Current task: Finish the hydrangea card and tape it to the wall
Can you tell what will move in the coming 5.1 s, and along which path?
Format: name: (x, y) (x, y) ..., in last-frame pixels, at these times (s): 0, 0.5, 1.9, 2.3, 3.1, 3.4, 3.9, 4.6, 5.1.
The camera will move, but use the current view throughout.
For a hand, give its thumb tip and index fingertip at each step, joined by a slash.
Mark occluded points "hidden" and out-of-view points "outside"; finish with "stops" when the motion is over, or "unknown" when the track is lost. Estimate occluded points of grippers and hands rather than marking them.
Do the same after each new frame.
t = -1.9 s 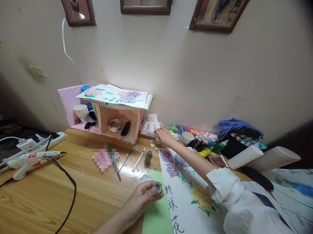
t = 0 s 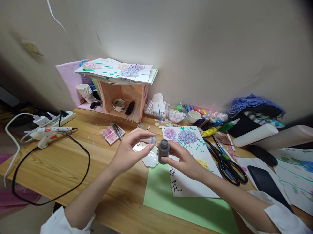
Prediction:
gray paint bottle: (164, 152) (179, 158) (182, 169) (186, 168) (188, 172) (189, 176) (198, 184) (201, 170) (200, 165)
white nozzle cap: (152, 140) (173, 147) (176, 157) (182, 157) (191, 158) (194, 159) (196, 164) (199, 157) (198, 149)
left hand: (153, 144)/(155, 136) (174, 152)/(175, 145) (178, 160)/(178, 157) (185, 160)/(179, 159) (194, 162)/(192, 158) (196, 162)/(198, 160) (201, 165)/(203, 171) (207, 165)/(203, 159) (208, 153)/(195, 153)
right hand: (162, 158)/(157, 147) (176, 166)/(173, 156) (179, 174)/(176, 163) (181, 172)/(179, 160) (185, 177)/(182, 172) (187, 179)/(182, 174) (203, 185)/(182, 179) (193, 173)/(189, 161) (191, 164)/(190, 156)

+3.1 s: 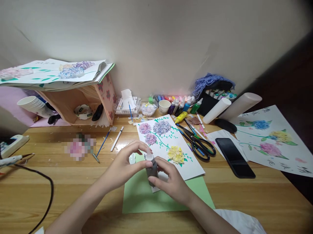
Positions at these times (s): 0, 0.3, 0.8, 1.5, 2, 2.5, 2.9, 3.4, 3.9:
gray paint bottle: (152, 171) (153, 175) (157, 183) (159, 166) (155, 163) (158, 182) (160, 193) (155, 182) (157, 159)
white nozzle cap: (149, 157) (150, 159) (150, 164) (152, 156) (149, 148) (153, 162) (155, 169) (152, 171) (150, 151)
left hand: (152, 161)/(151, 156) (150, 162)/(155, 157) (152, 166)/(159, 168) (159, 162)/(158, 156) (157, 150)/(148, 153) (156, 167)/(163, 170) (153, 175)/(150, 179) (151, 173)/(160, 175) (157, 157)/(157, 151)
right hand: (149, 177)/(148, 172) (150, 179)/(149, 173) (160, 183)/(145, 181) (152, 173)/(150, 159) (147, 165)/(148, 155) (164, 177)/(145, 181) (171, 179)/(156, 202) (157, 196)/(144, 184) (144, 165)/(147, 150)

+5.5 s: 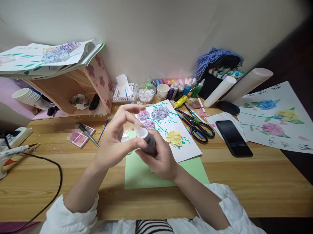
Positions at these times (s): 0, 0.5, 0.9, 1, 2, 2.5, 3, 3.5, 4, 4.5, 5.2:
gray paint bottle: (149, 144) (147, 158) (144, 182) (143, 188) (161, 164) (152, 154) (153, 163) (155, 159) (151, 155) (147, 152) (152, 156)
white nozzle cap: (141, 133) (140, 146) hidden hidden (141, 150) (142, 145) (147, 144) (144, 141) (142, 139) (140, 137) (149, 141)
left hand: (147, 141)/(148, 123) (147, 154)/(155, 156) (144, 182)/(152, 189) (144, 172)/(157, 174) (164, 163)/(170, 165) (149, 145)/(153, 151) (141, 131)/(150, 134) (159, 157)/(164, 157) (164, 163)/(169, 163) (151, 143)/(152, 134) (139, 139)/(146, 130)
right hand: (137, 152)/(139, 137) (140, 168)/(137, 157) unknown

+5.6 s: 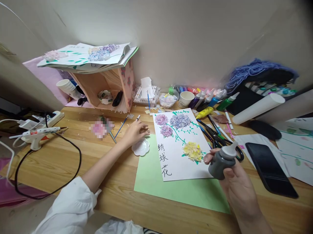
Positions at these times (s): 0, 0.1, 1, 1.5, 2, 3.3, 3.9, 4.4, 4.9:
gray paint bottle: (221, 164) (220, 164) (250, 122) (232, 100) (226, 104) (230, 102) stops
white nozzle cap: (230, 151) (228, 150) (261, 117) (237, 94) hidden (239, 95) stops
yellow paint bottle: (204, 112) (204, 112) (204, 112) (204, 112) (204, 112) (224, 134) (234, 137) (229, 133) (244, 106)
tiny clear tip cap: hidden hidden (183, 126) (197, 123) (193, 122) (211, 117) (218, 119) (201, 109) (156, 123)
left hand: (149, 133)/(148, 129) (152, 131)/(152, 130) (185, 121)/(183, 126) (199, 119)/(194, 122) (193, 117)/(191, 121) (217, 116)/(212, 117) (225, 120)/(229, 119) (199, 110)/(197, 110) (158, 124)/(154, 123)
right hand: (227, 167)/(213, 152) (227, 169)/(213, 154) (240, 121)/(242, 117) (221, 103)/(224, 99) (222, 107)/(221, 101) (223, 137)/(214, 128) (232, 140)/(215, 132) (226, 137)/(218, 127) (239, 106)/(245, 102)

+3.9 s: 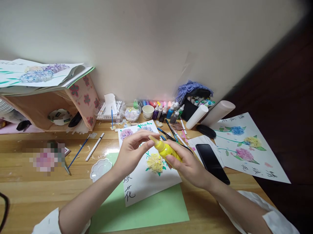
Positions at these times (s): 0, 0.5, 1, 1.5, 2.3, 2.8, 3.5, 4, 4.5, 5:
gray paint bottle: (174, 118) (174, 118) (174, 118) (174, 118) (174, 118) (169, 116) (162, 161) (171, 168) (174, 159) (162, 156)
white nozzle cap: (177, 112) (177, 112) (177, 112) (177, 112) (177, 112) (172, 124) (161, 146) (165, 150) (174, 140) (176, 145)
yellow paint bottle: (167, 152) (168, 146) (187, 117) (182, 114) (178, 114) (178, 115) stops
tiny clear tip cap: (151, 138) (138, 130) (111, 145) (111, 147) (114, 148) (115, 147) (156, 138) (165, 143) (177, 131) hidden
left hand: (155, 140)/(159, 137) (135, 132)/(136, 132) (112, 146)/(111, 144) (110, 147)/(110, 147) (113, 148)/(112, 147) (114, 148)/(113, 147) (159, 141)/(158, 139) (168, 147)/(167, 147) (180, 167)/(171, 144) (172, 166)/(166, 166)
right hand: (165, 155)/(157, 148) (167, 150)/(163, 142) (183, 118)/(187, 114) (179, 116)/(181, 113) (176, 118)/(179, 113) (169, 113)/(170, 113) (161, 154)/(161, 141) (170, 150)/(169, 142) (190, 138)/(172, 126) (186, 145)/(180, 145)

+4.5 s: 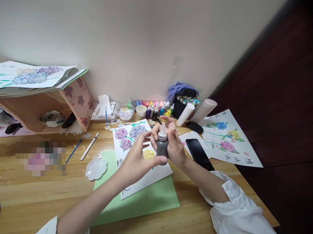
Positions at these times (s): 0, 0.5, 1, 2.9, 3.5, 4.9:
gray paint bottle: (162, 149) (153, 149) (152, 152) (163, 116) stops
white nozzle cap: (162, 133) (164, 138) (166, 144) hidden (163, 112) (163, 112)
left hand: (166, 154)/(159, 136) (160, 155)/(156, 156) (156, 160)/(154, 156) (102, 160)/(103, 155) (105, 161)/(110, 159) (109, 165)/(116, 154)
right hand: (172, 128)/(159, 120) (169, 133)/(164, 134) (168, 146)/(167, 143) unknown

